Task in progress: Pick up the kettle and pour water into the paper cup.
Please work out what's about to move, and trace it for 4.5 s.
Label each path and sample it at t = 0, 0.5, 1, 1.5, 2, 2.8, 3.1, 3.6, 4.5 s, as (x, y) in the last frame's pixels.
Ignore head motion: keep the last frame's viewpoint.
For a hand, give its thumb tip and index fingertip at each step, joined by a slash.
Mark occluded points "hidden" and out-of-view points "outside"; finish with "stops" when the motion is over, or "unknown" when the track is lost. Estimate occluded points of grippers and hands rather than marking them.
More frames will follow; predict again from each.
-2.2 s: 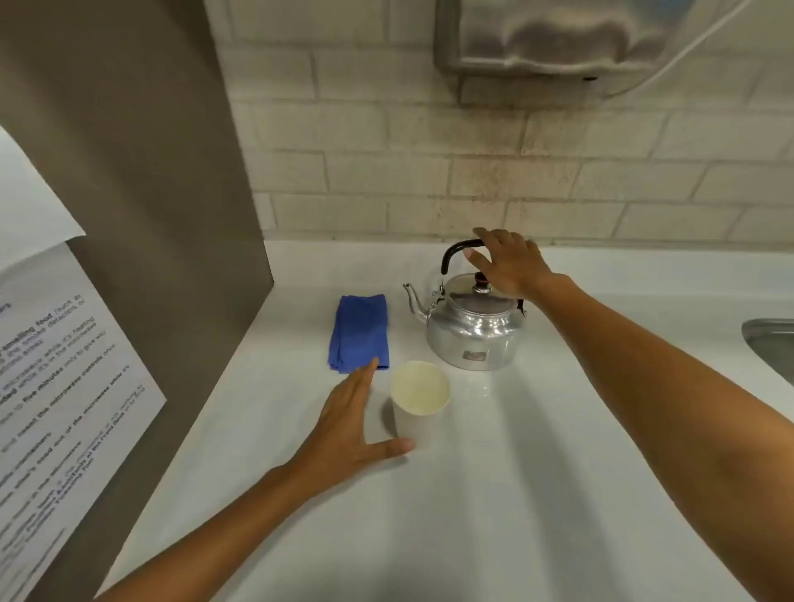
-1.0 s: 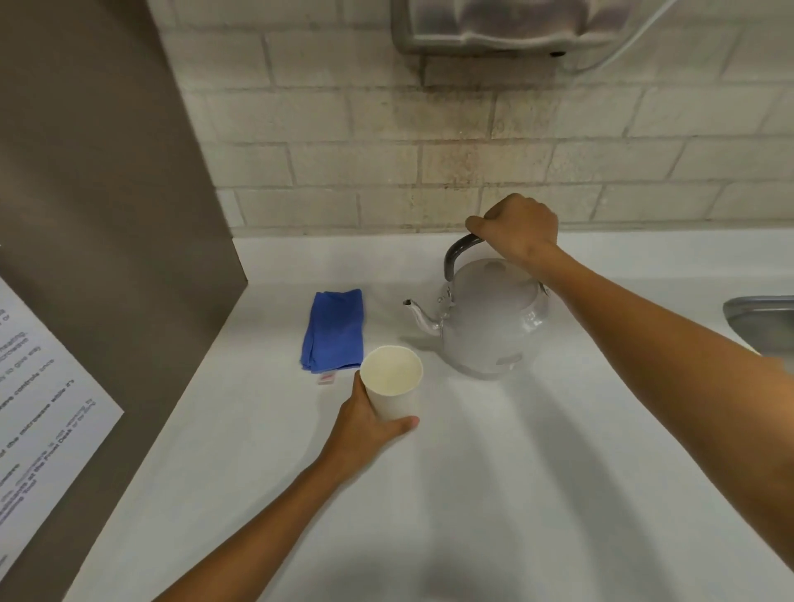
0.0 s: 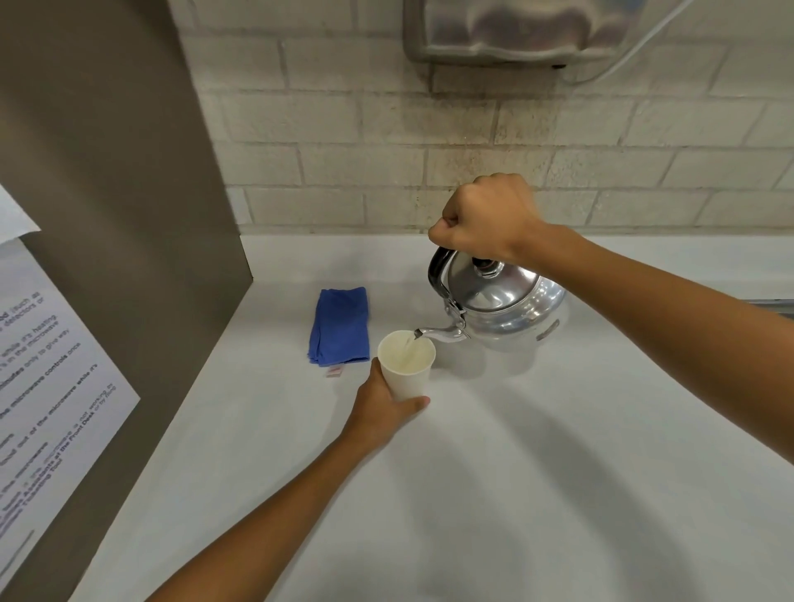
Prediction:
silver kettle with black handle: (502, 294) (496, 282) (501, 275) (504, 273) (506, 272) (511, 273) (503, 295) (496, 303) (457, 311)
right hand: (450, 223)/(479, 228) (437, 222)/(464, 225) (428, 220)/(458, 220) (431, 217)/(459, 219) (433, 217)/(461, 218) (437, 217)/(466, 218) (447, 224)/(478, 229) (473, 208)/(500, 224) (456, 223)/(473, 238)

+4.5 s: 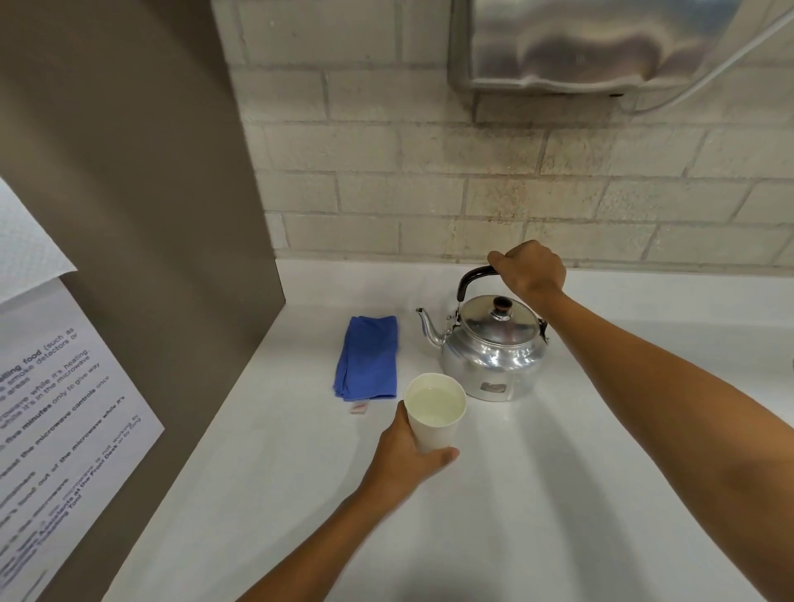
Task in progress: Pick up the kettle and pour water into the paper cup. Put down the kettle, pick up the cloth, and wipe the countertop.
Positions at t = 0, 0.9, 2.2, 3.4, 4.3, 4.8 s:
blue cloth: (367, 359) (367, 359) (349, 376) (347, 549) (443, 581) (511, 547)
left hand: (461, 452)/(425, 398) (355, 405)/(350, 359) (368, 379)/(366, 350) (360, 546)/(356, 487) (350, 495)/(339, 451) (350, 497)/(337, 451)
right hand: (496, 258)/(513, 276) (496, 396)/(527, 365) (468, 445)/(495, 410) (472, 446)/(495, 414) (411, 588)/(425, 511) (494, 546)/(489, 487)

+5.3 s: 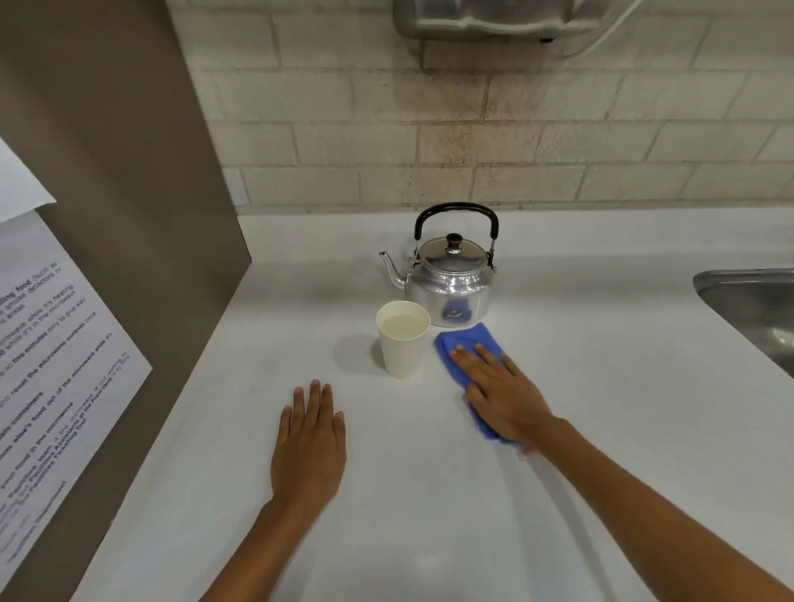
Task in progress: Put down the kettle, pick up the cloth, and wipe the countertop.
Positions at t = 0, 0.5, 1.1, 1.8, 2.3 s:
blue cloth: (479, 377) (478, 458) (336, 440) (297, 361) (313, 324)
left hand: (334, 409)/(318, 374) (333, 409)/(318, 376) (305, 401)/(289, 371) (321, 346)/(308, 321) (334, 312)/(325, 290)
right hand: (472, 382)/(458, 346) (445, 471)/(444, 423) (320, 434)/(317, 403) (450, 371)/(452, 339) (447, 370)/(456, 335)

